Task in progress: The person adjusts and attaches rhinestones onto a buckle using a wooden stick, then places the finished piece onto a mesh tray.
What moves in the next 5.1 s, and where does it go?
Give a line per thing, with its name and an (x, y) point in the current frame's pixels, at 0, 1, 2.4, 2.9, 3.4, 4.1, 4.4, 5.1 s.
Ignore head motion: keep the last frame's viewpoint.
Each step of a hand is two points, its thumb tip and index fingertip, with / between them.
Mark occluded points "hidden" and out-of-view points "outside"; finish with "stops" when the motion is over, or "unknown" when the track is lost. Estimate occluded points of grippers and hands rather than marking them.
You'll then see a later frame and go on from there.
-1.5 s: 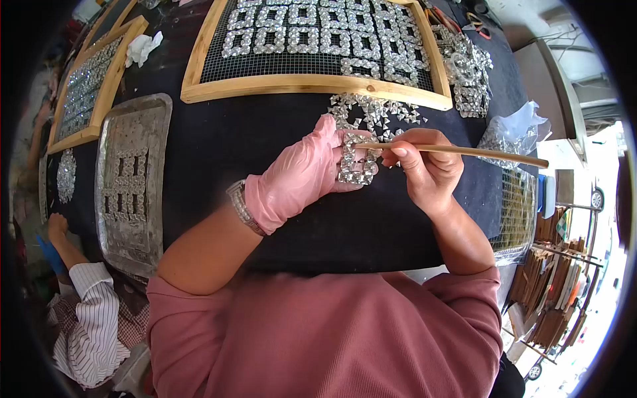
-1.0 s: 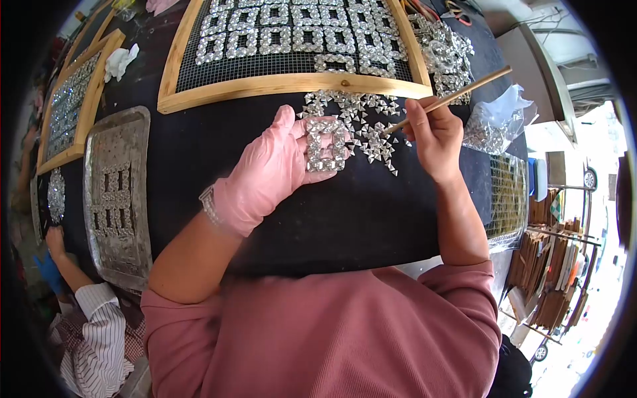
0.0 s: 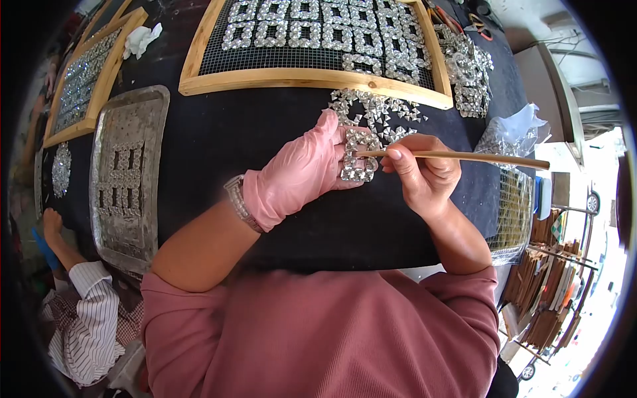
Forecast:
rectangular rhinestone buckle: (360, 156) (338, 129) (357, 161) (353, 153) (349, 140) (354, 148) stops
long wooden stick: (453, 155) (444, 105) (446, 150) (478, 127) (463, 111) (447, 136) (446, 132) (466, 161)
left hand: (330, 112)/(374, 135) (301, 89)/(350, 109) (337, 114)/(365, 142) (326, 106)/(367, 132) (314, 97)/(362, 120) (322, 103)/(366, 124) (328, 107)/(373, 129) (321, 102)/(367, 126)
right hand: (389, 151)/(394, 151) (407, 99)/(404, 104) (388, 148)/(392, 149) (444, 111)/(435, 112) (429, 102)/(421, 107) (403, 135)/(397, 142) (400, 132)/(395, 139) (418, 140)/(424, 132)

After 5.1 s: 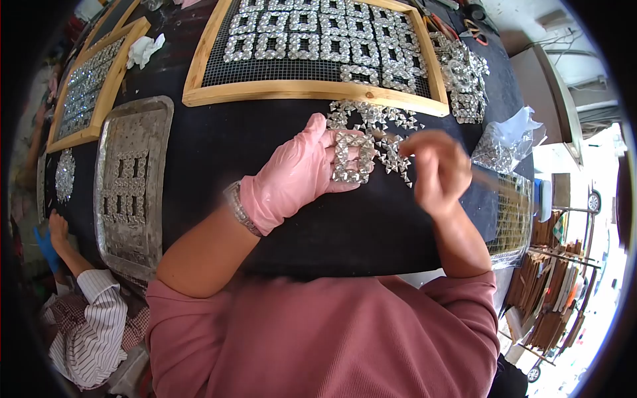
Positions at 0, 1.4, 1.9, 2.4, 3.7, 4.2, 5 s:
rectangular rhinestone buckle: (353, 158) (337, 141) (338, 143) (344, 143) (345, 147) (330, 132) (347, 147)
long wooden stick: (460, 167) (446, 118) (444, 120) (430, 139) (439, 153) (435, 142) (424, 205)
left hand: (320, 114)/(365, 136) (297, 102)/(346, 120) (301, 103)/(346, 121) (301, 104)/(352, 121) (303, 106)/(352, 123) (289, 99)/(341, 110) (312, 111)/(357, 125)
right hand: (413, 149)/(418, 140) (415, 112)/(406, 116) (410, 114)/(404, 118) (399, 136)/(395, 136) (399, 147)/(398, 148) (389, 145)/(389, 153) (360, 193)/(379, 178)

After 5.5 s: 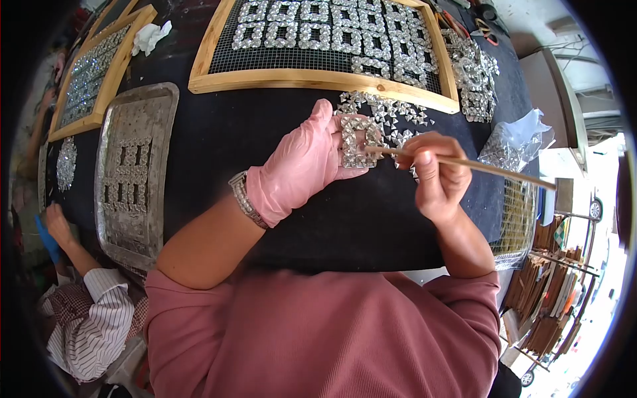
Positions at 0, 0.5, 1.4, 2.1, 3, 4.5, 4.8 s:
rectangular rhinestone buckle: (359, 143) (350, 132) (365, 146) (363, 142) (349, 127) hidden (355, 132)
long wooden stick: (460, 162) (453, 132) (447, 189) (475, 166) (470, 137) (465, 124) (476, 131)
left hand: (324, 99)/(370, 122) (313, 91)/(359, 111) (336, 115)/(372, 125) (327, 101)/(374, 121) (305, 89)/(356, 102) unknown
right hand: (416, 150)/(416, 150) (408, 132)/(407, 142) (373, 173)/(398, 163) (433, 143)/(436, 144) (431, 124)/(425, 128) (426, 131)/(427, 139) (439, 131)/(434, 138)

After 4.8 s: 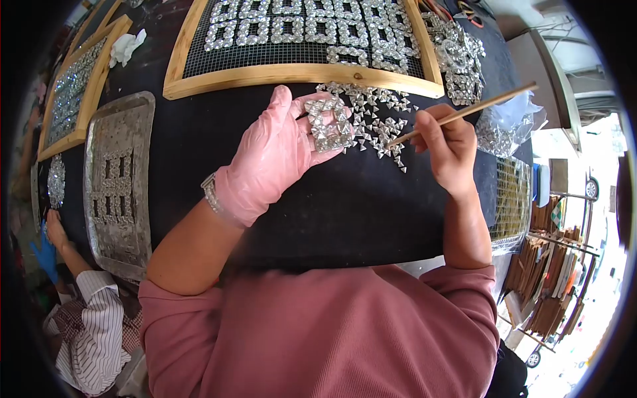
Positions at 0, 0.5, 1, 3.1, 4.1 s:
rectangular rhinestone buckle: (329, 123) (343, 142) (343, 143) hidden (341, 138)
long wooden stick: (461, 113) (444, 139) (442, 138) (443, 158) (445, 163)
left hand: (282, 88)/(334, 99) (302, 98)/(353, 116) (303, 98)/(353, 115) unknown
right hand: (420, 116)/(415, 124) (390, 147)/(387, 150) (387, 143)/(385, 151) (387, 154)/(388, 155) (387, 158)/(389, 156)

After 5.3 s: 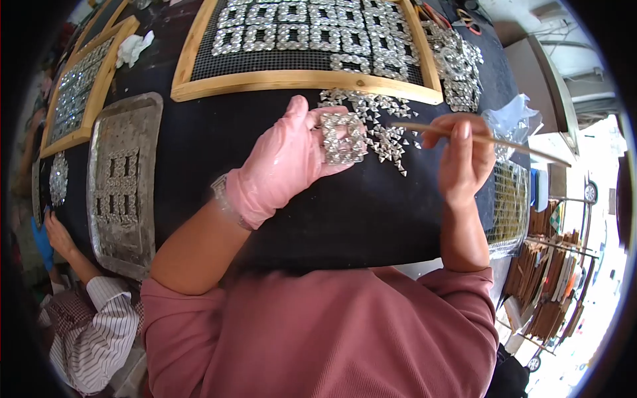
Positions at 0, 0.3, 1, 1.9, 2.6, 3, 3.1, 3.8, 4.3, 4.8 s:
rectangular rhinestone buckle: (342, 138) (344, 139) (346, 142) (309, 100) (312, 105) (314, 108) (316, 109) (321, 115) (321, 114) (301, 97)
long wooden stick: (481, 138) (463, 111) (463, 111) (420, 122) (436, 128) (448, 118) (450, 121) (437, 124) (469, 135) (377, 148)
left hand: (300, 97)/(351, 113) (300, 99)/(350, 115) (303, 99)/(353, 117) (252, 70)/(308, 77) (257, 71)/(313, 80) (260, 76)/(315, 82) (263, 77)/(317, 84) (271, 82)/(325, 91) (268, 81)/(323, 89) (245, 72)/(299, 77)
right hand: (454, 124)/(444, 124) (431, 113)/(427, 125) (427, 112)/(423, 125) (397, 118)/(389, 123) (398, 126)/(389, 130) (409, 116)/(403, 122) (413, 115)/(404, 123) (403, 120)/(394, 131) (431, 109)/(419, 106) (370, 133)/(372, 124)

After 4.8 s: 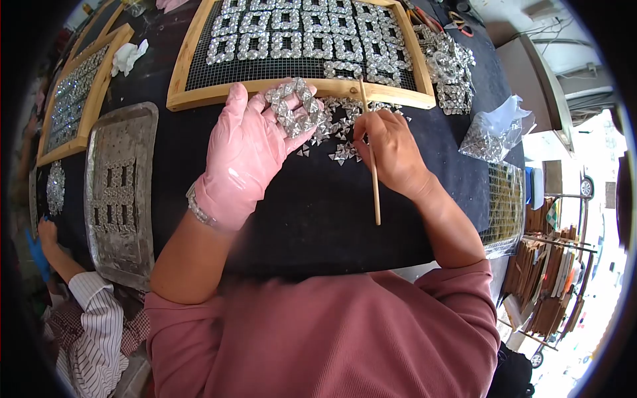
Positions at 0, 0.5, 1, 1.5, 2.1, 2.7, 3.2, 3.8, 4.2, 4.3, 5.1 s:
rectangular rhinestone buckle: (295, 106) (304, 114) (312, 123) (324, 136) (330, 144) (331, 147) (331, 145) (331, 145) (316, 127) stops
long wooden stick: (371, 154) (467, 77) (461, 109) (430, 106) (416, 126) (408, 127) (421, 147) (419, 151) (443, 112) (438, 109) (437, 115)
left hand: (239, 82)/(293, 86) (252, 87)/(305, 91) (262, 94)/(315, 99) (280, 105)/(327, 113) (292, 107)/(336, 121) (293, 106)/(339, 122) (288, 106)/(336, 121) (287, 106)/(336, 120) (269, 97)/(319, 104) (266, 95)/(315, 101) (268, 97)/(321, 103)
right hand: (364, 140)/(366, 131) (456, 61)/(464, 57) (429, 93)/(408, 102) (389, 101)/(385, 116) (391, 121)/(372, 138) (375, 128)/(362, 144) (385, 143)/(370, 151) (381, 146)/(371, 154) (400, 103)/(394, 115) (396, 101)/(391, 114) (397, 104)/(390, 119)

